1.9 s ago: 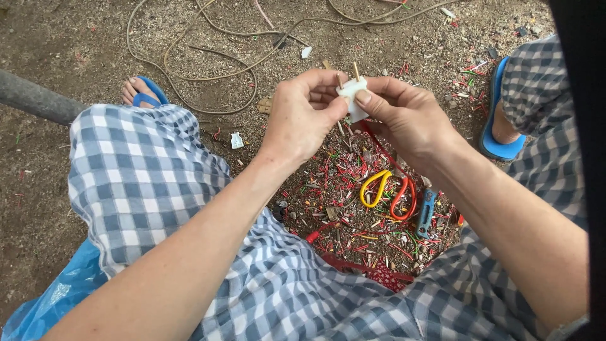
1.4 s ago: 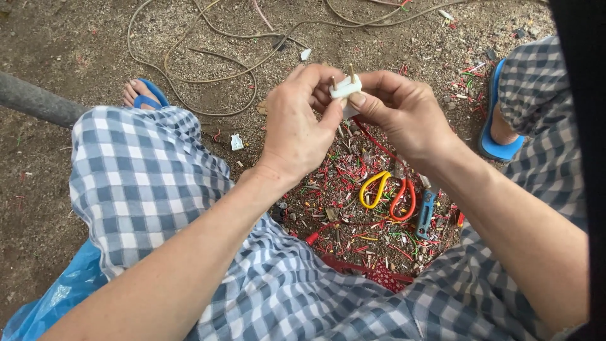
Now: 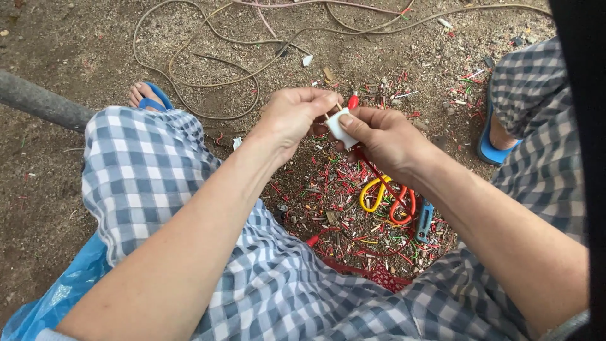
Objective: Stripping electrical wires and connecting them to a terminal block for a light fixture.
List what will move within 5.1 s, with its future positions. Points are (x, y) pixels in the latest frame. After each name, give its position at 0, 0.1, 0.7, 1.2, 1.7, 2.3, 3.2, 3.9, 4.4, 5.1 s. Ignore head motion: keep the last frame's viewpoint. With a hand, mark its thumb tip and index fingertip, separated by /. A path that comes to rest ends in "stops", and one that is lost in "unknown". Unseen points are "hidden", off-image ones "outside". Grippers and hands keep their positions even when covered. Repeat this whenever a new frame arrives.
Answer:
white two-pin plug body with red wire: (343, 129) (342, 130) (347, 126) (349, 128) (352, 106) (355, 89) (350, 98) (345, 117) (330, 115) (337, 105)
white plastic plug cover: (343, 128) (342, 129) (347, 125) (348, 127) (353, 103) (356, 87) (351, 96) (345, 113) (328, 111) (337, 104)
left hand: (332, 98)/(336, 99) (334, 97)/(337, 99) (338, 93)/(345, 97) (344, 101)/(355, 104) (356, 111)/(354, 89) (350, 102)/(353, 75) (345, 110)/(350, 101) (342, 119)/(344, 96) (324, 108)/(322, 108) (337, 110)/(341, 89)
right hand: (343, 117)/(337, 126) (343, 117)/(336, 128) (348, 115)/(340, 125) (350, 116)/(341, 127) (358, 101)/(348, 99) (361, 88)/(358, 71) (357, 102)/(356, 86) (349, 117)/(352, 106) (328, 130)/(347, 109) (350, 116)/(354, 104)

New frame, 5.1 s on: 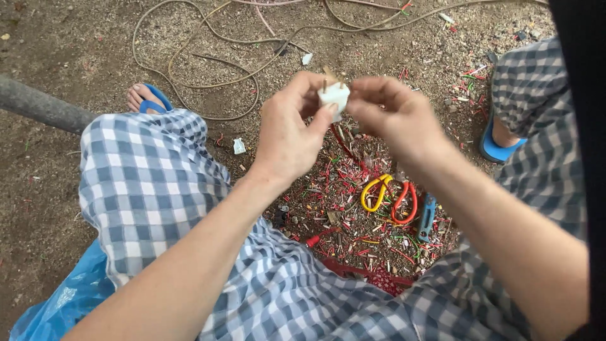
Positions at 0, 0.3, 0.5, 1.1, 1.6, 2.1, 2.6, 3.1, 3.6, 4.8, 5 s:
white two-pin plug body with red wire: (333, 99) (338, 96) (340, 103) (396, 127) (392, 151) (393, 150) (345, 143) (353, 109) (331, 105) (322, 126) (324, 132)
white plastic plug cover: (333, 99) (339, 95) (340, 101) (396, 125) (393, 149) (393, 146) (346, 142) (352, 106) (331, 101) (322, 125) (324, 131)
left hand: (334, 105)/(337, 84) (336, 104)/(341, 83) (338, 107)/(339, 83) (393, 135)/(400, 119) (395, 159)/(394, 146) (395, 155)/(389, 142) (346, 144)/(334, 136) (351, 110)/(343, 97) (335, 113)/(327, 88) (311, 101)/(312, 101) (312, 104)/(313, 105)
right hand: (347, 111)/(351, 98) (364, 82)/(352, 81) (356, 81)/(349, 90) (442, 69)/(406, 104) (425, 99)/(387, 137) (415, 112)/(390, 140) (356, 136)/(353, 142) (361, 96)/(355, 108) (338, 107)/(332, 102) (325, 123)/(319, 127) (326, 128)/(322, 131)

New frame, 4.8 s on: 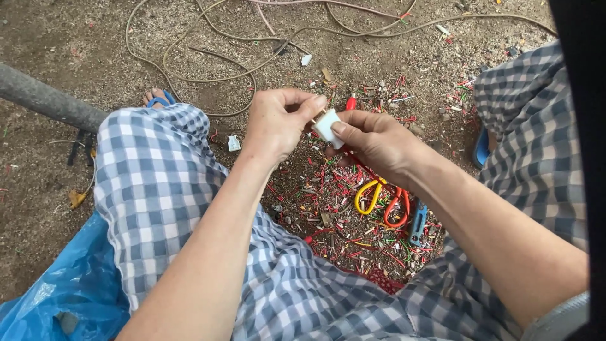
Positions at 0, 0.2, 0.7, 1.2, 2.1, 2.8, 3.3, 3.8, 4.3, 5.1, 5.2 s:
white two-pin plug body with red wire: (329, 128) (331, 134) (332, 111) (334, 111) (334, 112) (339, 128) (332, 129) (333, 139) (327, 136) (335, 132) (336, 135)
white plastic plug cover: (329, 127) (331, 133) (332, 108) (334, 109) (334, 109) (336, 118) (333, 126) (334, 137) (338, 112) (385, 101) (371, 117)
left hand: (320, 102)/(320, 102) (320, 106)/(321, 106) (331, 118)/(329, 99) (333, 118)/(334, 99) (329, 117)/(333, 100) (331, 126)/(331, 116) (323, 105)/(326, 117) (318, 121)/(321, 129) (313, 124)/(317, 126) (321, 114)/(326, 115) (324, 116)/(327, 117)
right hand: (333, 125)/(326, 128) (334, 130)/(329, 133) (338, 117)/(337, 106) (342, 120)/(337, 107) (346, 114)/(339, 99) (345, 121)/(343, 118) (342, 128)/(341, 112) (331, 150)/(339, 128) (345, 124)/(347, 105) (357, 98)/(359, 108) (344, 121)/(351, 126)

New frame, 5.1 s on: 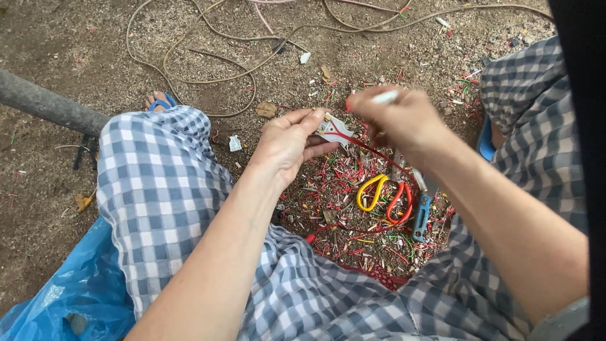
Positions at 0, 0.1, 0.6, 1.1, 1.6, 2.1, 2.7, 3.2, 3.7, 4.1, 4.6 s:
white two-pin plug body with red wire: (333, 130) (334, 133) (337, 137) (334, 138) (334, 137) (336, 136) (337, 143) (340, 138) (343, 127) (341, 134) (339, 135)
white plastic plug cover: (383, 98) (369, 114) (365, 119) (363, 120) (359, 128) (363, 127) (366, 123) (370, 117) (371, 113) (360, 117) (365, 119)
left hand: (319, 112)/(324, 113) (322, 114)/(326, 114) (323, 117)/(331, 116) (324, 114)/(331, 114) (331, 116)/(332, 118) (330, 119)/(331, 120) (331, 121)/(336, 120) (333, 122)/(340, 113) (335, 120)/(333, 109) (327, 127)/(328, 120) (327, 128)/(329, 119)
right hand: (355, 95)/(357, 105) (342, 119)/(350, 124) (337, 130)/(345, 134) (336, 133)/(343, 130) (346, 138)/(348, 135) (347, 137)/(351, 135) (339, 131)/(347, 135) (343, 126)/(346, 127) (350, 116)/(351, 117) (347, 124)/(346, 125) (345, 127)/(345, 128)

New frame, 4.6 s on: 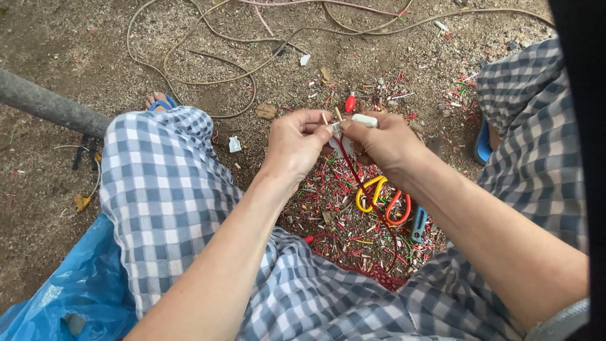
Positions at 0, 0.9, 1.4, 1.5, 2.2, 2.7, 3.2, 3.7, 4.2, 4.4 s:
white two-pin plug body with red wire: (339, 136) (338, 135) (332, 137) (332, 137) (337, 137) (339, 141) (339, 145) (337, 145) (335, 149) (331, 146)
white plastic plug cover: (365, 120) (369, 120) (366, 123) (366, 123) (372, 123) (374, 122) (374, 124) (372, 124) (370, 132) (365, 146)
left hand: (327, 129)/(328, 120) (326, 129)/(333, 111) (321, 127)/(314, 110) (324, 125)/(315, 109) (328, 127)/(327, 119) (330, 128)/(329, 120) (333, 134)/(330, 125) (330, 133)/(329, 130) stops

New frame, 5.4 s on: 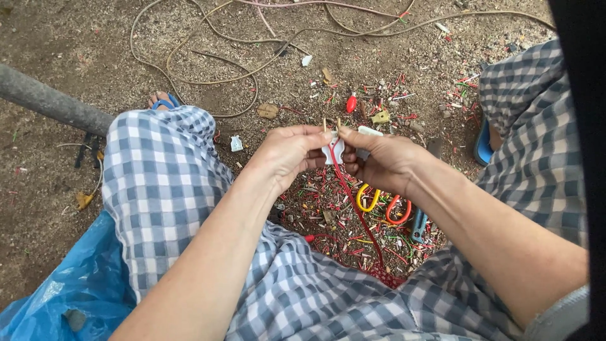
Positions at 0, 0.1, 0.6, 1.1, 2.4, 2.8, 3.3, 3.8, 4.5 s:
white two-pin plug body with red wire: (333, 149) (332, 147) (334, 147) (337, 151) (342, 132) (345, 133) (345, 134) (344, 132) (346, 129)
white plastic plug cover: (369, 134) (364, 147) (371, 134) (368, 136) (345, 126) (348, 129) (348, 130) (345, 128) (346, 126)
left hand: (327, 136)/(327, 135) (326, 134)/(326, 132) (332, 131)/(329, 132) (333, 136)/(330, 136) (333, 134)/(331, 131) (330, 136)/(330, 132) (329, 133)/(334, 132) (332, 127)/(331, 129) (336, 124)/(335, 119)
right hand: (344, 127)/(343, 137) (348, 120)/(344, 134) (342, 127)/(346, 138) (340, 129)/(347, 141) (336, 135)/(349, 125) (336, 138)/(348, 124) (335, 140)/(350, 126) (341, 137)/(348, 124) (349, 123)/(346, 114)

